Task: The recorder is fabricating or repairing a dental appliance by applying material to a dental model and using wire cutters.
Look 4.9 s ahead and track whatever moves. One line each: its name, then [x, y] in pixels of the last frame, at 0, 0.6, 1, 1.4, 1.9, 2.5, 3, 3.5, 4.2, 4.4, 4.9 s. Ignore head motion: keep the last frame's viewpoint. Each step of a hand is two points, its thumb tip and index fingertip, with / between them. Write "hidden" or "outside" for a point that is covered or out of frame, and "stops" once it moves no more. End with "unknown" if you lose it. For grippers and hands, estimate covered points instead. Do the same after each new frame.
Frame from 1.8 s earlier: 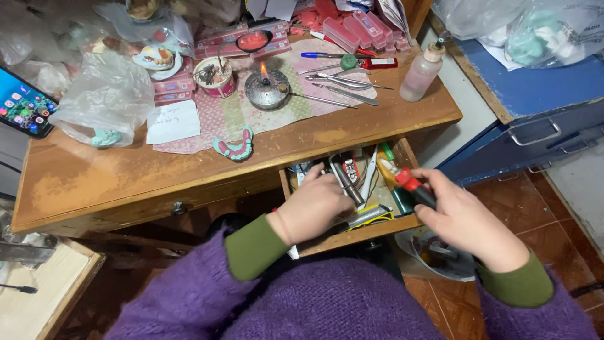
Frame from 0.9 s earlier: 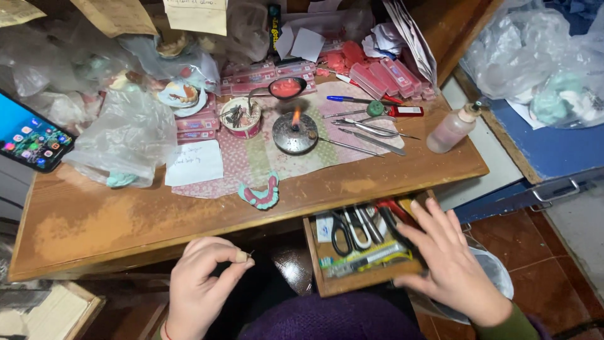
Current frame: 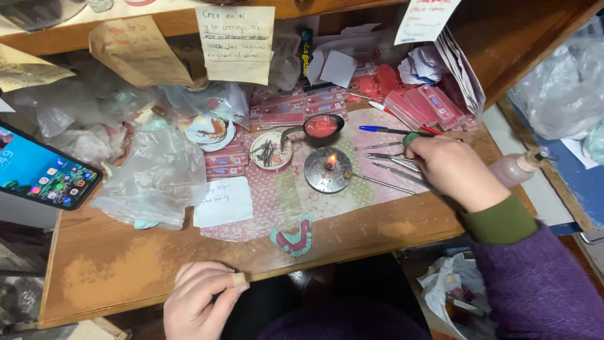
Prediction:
steel wire cutters: [400, 161] [412, 156] [382, 181] [323, 229] [335, 232] [338, 231] [338, 228] [328, 255] [341, 275] [339, 278] [337, 279]
short thin metal wire: hidden hidden hidden hidden [286, 276] [298, 275] [286, 283] [297, 271] [316, 298] stops
left hand: [244, 289]/[236, 279] [234, 303]/[222, 300] [226, 307]/[219, 304] [256, 306]/[253, 305] [254, 294]/[255, 291] [287, 289]/[275, 285] [277, 282]/[262, 282] [282, 292]/[270, 292] [301, 323]/[288, 321] [302, 325]/[288, 323] [303, 323]/[293, 325]
right hand: [420, 158]/[413, 153] [421, 170]/[419, 166] unknown

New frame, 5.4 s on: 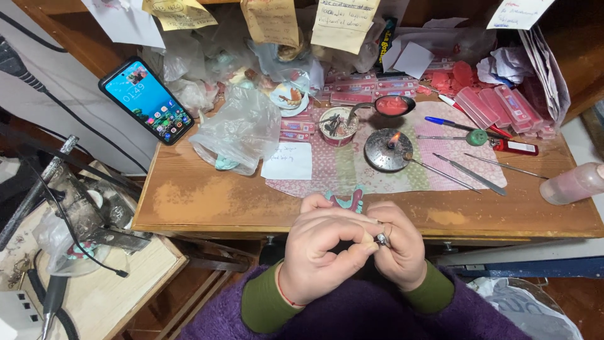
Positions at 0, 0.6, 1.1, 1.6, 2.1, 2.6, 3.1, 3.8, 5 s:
steel wire cutters: [384, 242] [385, 241] [384, 223] [459, 204] [462, 201] stops
green dental model with pink wax: [346, 202] [346, 202] [346, 202] [346, 202] [346, 202] [346, 202] [358, 202] [374, 204] [365, 205]
translucent pink bottle with nozzle: [573, 184] [573, 184] [573, 184] [573, 184] [573, 184] [573, 184] [581, 183] [407, 235] [394, 238]
left hand: [374, 245]/[363, 245] [377, 248]/[367, 243] [359, 223]/[355, 221] [329, 184]/[325, 176] [327, 180]/[324, 170] [328, 175]/[321, 165] [354, 227]/[323, 180] [366, 222]/[346, 182] [368, 217]/[343, 188]
right hand: [366, 234]/[361, 228] [362, 236]/[361, 229] [387, 233]/[378, 225] [456, 214]/[455, 206] [452, 213]/[463, 207] [453, 210]/[463, 207] [539, 193]/[592, 192] [386, 260]/[395, 214] [378, 256]/[385, 219]

